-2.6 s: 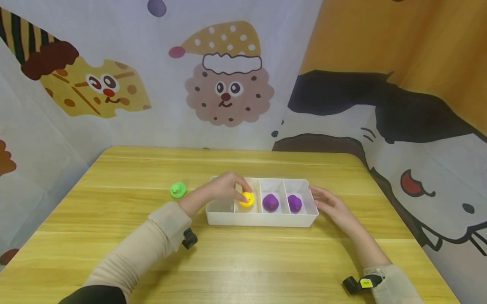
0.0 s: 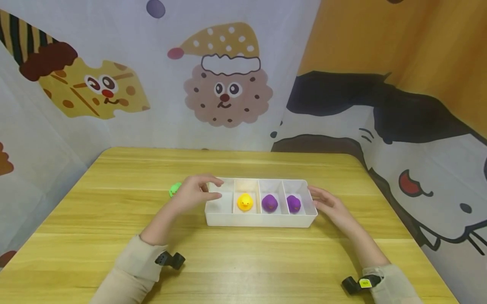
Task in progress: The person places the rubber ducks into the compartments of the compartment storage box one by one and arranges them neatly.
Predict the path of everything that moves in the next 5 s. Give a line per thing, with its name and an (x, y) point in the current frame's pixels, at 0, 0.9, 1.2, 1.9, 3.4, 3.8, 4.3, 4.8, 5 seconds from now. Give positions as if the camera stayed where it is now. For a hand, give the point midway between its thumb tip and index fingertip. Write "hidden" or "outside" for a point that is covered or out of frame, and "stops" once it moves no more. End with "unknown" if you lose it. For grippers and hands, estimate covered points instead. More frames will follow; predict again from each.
green rubber duck: (176, 189) (176, 189) (176, 189) (176, 189) (177, 187) (181, 183) (189, 180) (200, 182) (205, 186)
left hand: (223, 191) (187, 177) (181, 178) (174, 185) (177, 184) (182, 180) (188, 178) (200, 182) (205, 184)

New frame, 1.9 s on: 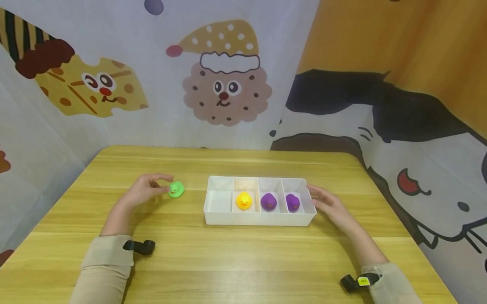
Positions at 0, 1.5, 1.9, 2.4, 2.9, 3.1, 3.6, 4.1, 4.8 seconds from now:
green rubber duck: (176, 189) (176, 185) (180, 182) (188, 179) (199, 181) (204, 184) (215, 191) (218, 196) (219, 200)
left hand: (173, 184) (176, 183) (180, 179) (187, 177) (199, 181) (204, 183) (215, 190) (220, 194) (222, 198)

